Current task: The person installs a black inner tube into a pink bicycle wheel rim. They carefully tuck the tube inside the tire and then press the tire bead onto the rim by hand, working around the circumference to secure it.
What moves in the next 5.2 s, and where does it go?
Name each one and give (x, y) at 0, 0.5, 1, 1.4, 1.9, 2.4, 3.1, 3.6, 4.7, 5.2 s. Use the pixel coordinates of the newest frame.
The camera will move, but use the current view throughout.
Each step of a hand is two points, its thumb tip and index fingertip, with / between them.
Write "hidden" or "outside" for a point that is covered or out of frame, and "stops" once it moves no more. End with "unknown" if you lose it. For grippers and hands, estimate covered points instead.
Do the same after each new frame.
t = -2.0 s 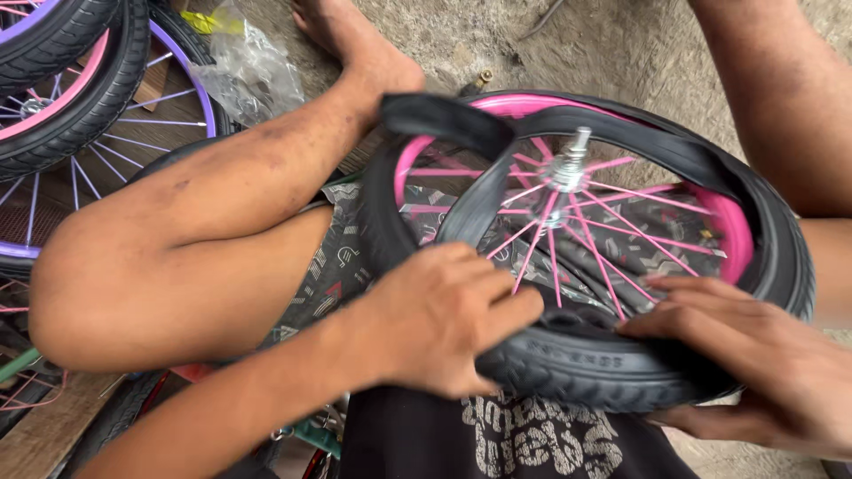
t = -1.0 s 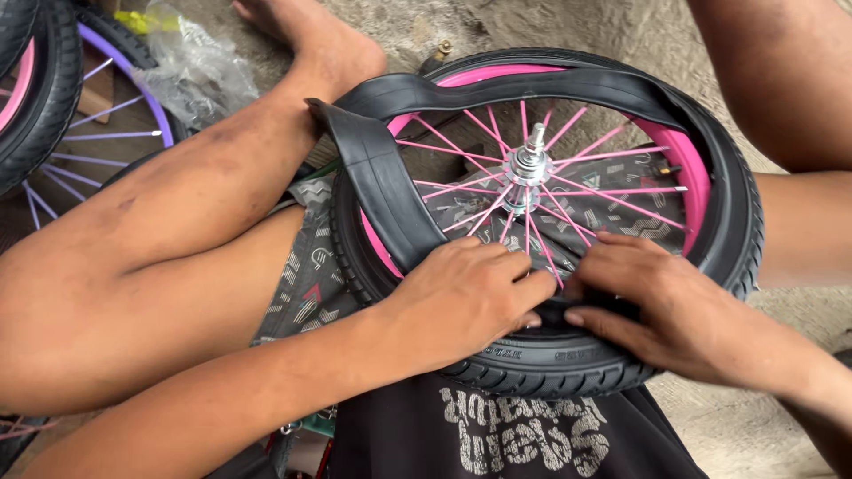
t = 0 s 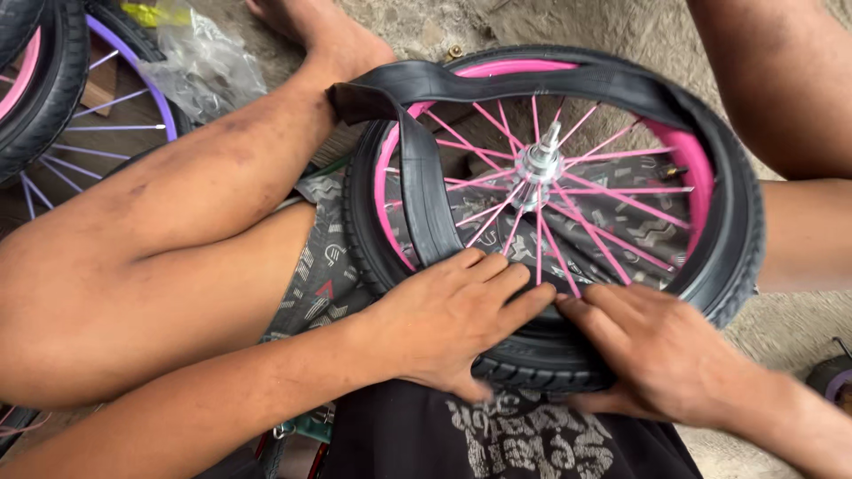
pink bicycle wheel with black tire: (549, 206) (583, 172) (573, 195) (564, 183) (556, 190) (560, 185) (559, 180) (577, 155) (560, 176) (564, 173)
black inner tube: (406, 113) (406, 135) (397, 122) (386, 110) (386, 111) (382, 112) (378, 106) (387, 167) (420, 139) (420, 136)
left hand: (488, 398)/(541, 285) (648, 378)/(615, 272) (580, 324)/(576, 283) (578, 300)/(582, 276) (570, 380)/(552, 328) (578, 396)/(577, 318) (543, 389)/(546, 310) (617, 382)/(596, 258) (550, 300)/(551, 263) (545, 296)/(555, 256)
right hand: (578, 408)/(571, 298) (675, 342)/(649, 229) (639, 388)/(614, 294) (623, 376)/(604, 299) (613, 396)/(606, 336) (616, 381)/(621, 323) (611, 382)/(614, 319) (744, 321)/(708, 236) (570, 375)/(577, 311) (558, 375)/(576, 317)

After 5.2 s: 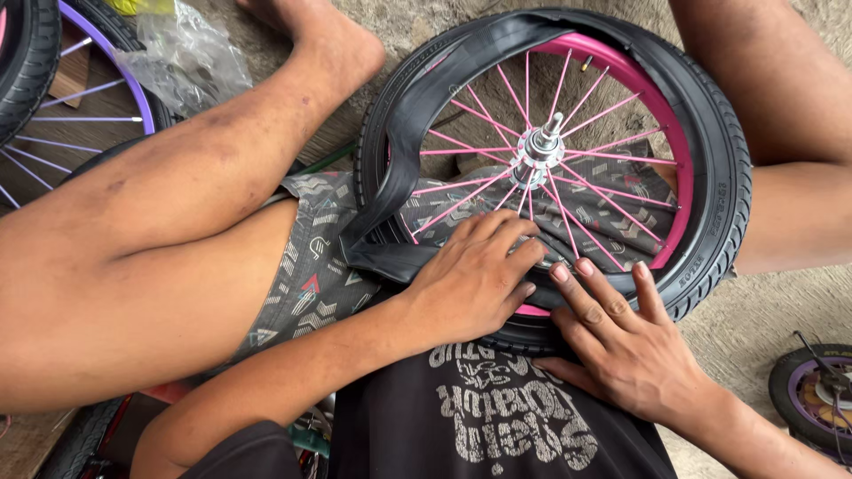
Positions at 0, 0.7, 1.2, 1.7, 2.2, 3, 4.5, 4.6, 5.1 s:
pink bicycle wheel with black tire: (546, 170) (542, 168) (525, 184) (513, 186) (515, 184) (511, 186) (510, 199) stops
black inner tube: (406, 133) (405, 132) (392, 135) (388, 131) (381, 129) (377, 137) (366, 138) stops
left hand: (530, 289)/(539, 250) (526, 287)/(536, 255) (524, 374)/(515, 325) (504, 393)/(514, 322) (507, 384)/(510, 302) (526, 360)/(508, 328) (520, 384)/(506, 372) (519, 383)/(512, 371) (515, 377)/(522, 356)
right hand: (543, 367)/(559, 310) (529, 353)/(560, 310) (525, 368)/(573, 341) (570, 388)/(592, 286) (561, 382)/(587, 292) (568, 354)/(577, 308) (562, 424)/(570, 331) (558, 424)/(571, 332) (573, 395)/(585, 353)

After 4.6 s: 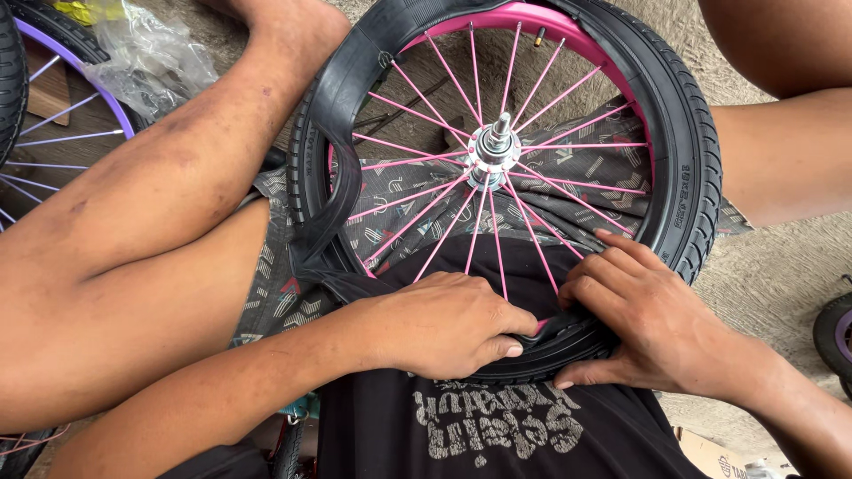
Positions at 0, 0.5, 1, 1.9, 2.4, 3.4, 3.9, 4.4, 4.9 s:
pink bicycle wheel with black tire: (497, 166) (498, 166) (509, 165) (448, 124) outside outside outside outside outside
black inner tube: (335, 120) (337, 120) (345, 116) outside outside hidden hidden hidden hidden
left hand: (516, 355)/(510, 343) (512, 349)/(520, 327) (528, 358)/(535, 328) (420, 274)/(438, 218) (359, 103)/outside outside outside outside outside
right hand: (560, 393)/(570, 300) (574, 363)/(585, 319) (573, 379)/(582, 336) (614, 284)/(604, 167) (583, 82)/(635, 7) outside outside outside (396, 122)/outside

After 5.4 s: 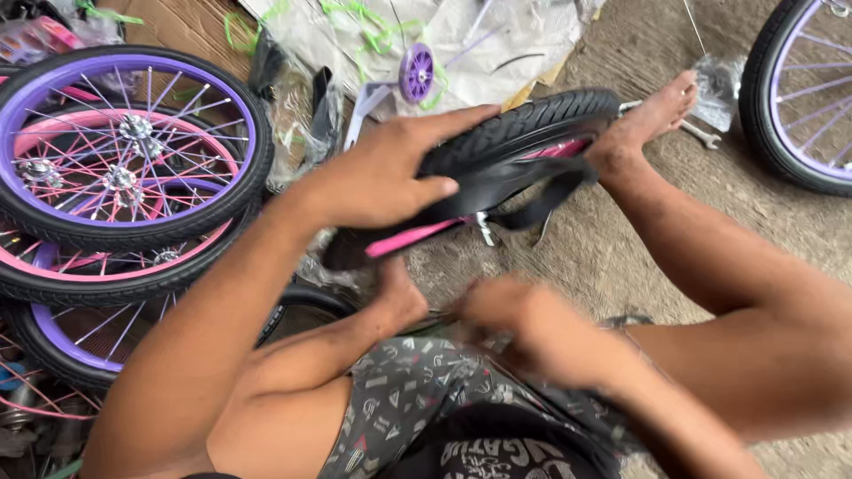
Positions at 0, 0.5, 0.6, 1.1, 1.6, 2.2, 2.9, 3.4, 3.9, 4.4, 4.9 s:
pink bicycle wheel with black tire: (477, 180) (458, 153) (462, 145) (486, 152) (498, 185) (561, 255) (512, 265) (506, 267) (507, 276) (481, 286) (494, 284)
black inner tube: (532, 186) (545, 143) (550, 131) (525, 158) (527, 159) (403, 282) (365, 216) (366, 213) (388, 206) stops
left hand: (447, 191)/(494, 102) (460, 116)/(462, 23) (481, 115)/(469, 14) (483, 77)/(452, 42) (550, 200)/(518, 167) (595, 345)/(605, 288) (537, 334)/(559, 289) (545, 302)/(557, 304) (548, 339)/(545, 334) (508, 408)/(523, 368) (489, 440)/(521, 358)
right hand: (488, 346)/(467, 308) (558, 88)/(569, 17) (548, 86)/(566, 5) (553, 151)/(602, 70) (589, 239)/(631, 196) (637, 305)/(618, 251) (560, 340)/(528, 256) (531, 214)/(536, 166) (626, 63)/(640, 86) (546, 214)/(569, 158) (544, 449)/(560, 375)

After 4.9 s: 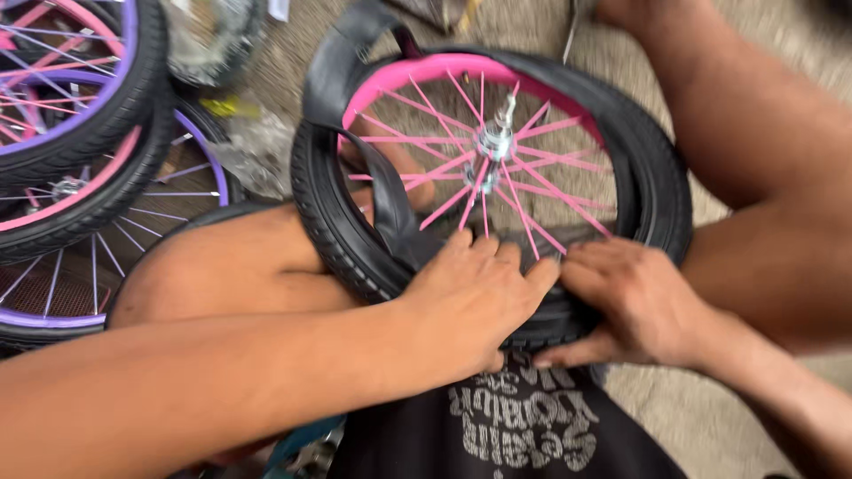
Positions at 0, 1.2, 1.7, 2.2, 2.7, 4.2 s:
pink bicycle wheel with black tire: (490, 186) (489, 187) (483, 189) (399, 163) (395, 173) (371, 21)
black inner tube: (333, 93) (346, 109) (342, 112) (318, 131) (303, 157) hidden
left hand: (490, 360)/(524, 274) (512, 306)/(504, 294) (509, 304)/(506, 292) (364, 291)/(371, 272) (427, 345)/(439, 288) unknown
right hand: (548, 364)/(568, 287) (541, 358)/(562, 290) (538, 358)/(555, 280) (527, 327)/(500, 248) (508, 327)/(491, 265) (418, 53)/outside

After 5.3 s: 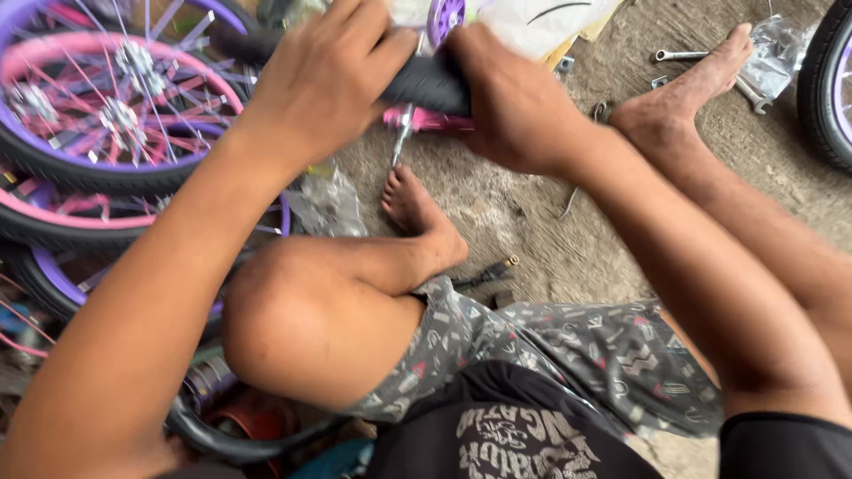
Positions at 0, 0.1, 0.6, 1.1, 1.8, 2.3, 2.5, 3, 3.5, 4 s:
pink bicycle wheel with black tire: (415, 96) (405, 115) (392, 93) (393, 75) (386, 89) (373, 49) (369, 53) (357, 67) (346, 140) (349, 177)
black inner tube: hidden (441, 83) hidden hidden hidden hidden hidden hidden (382, 65) (355, 89)
left hand: (385, 90)/(398, 44) (377, 141)/(382, 77) (390, 116)/(369, 73) (372, 82)/(368, 48) (378, 103)/(361, 68) unknown
right hand: (455, 119)/(456, 57) (460, 169)/(448, 101) (419, 124)/(427, 86) (417, 93)/(418, 56) (415, 116)/(406, 75) (423, 31)/outside unknown

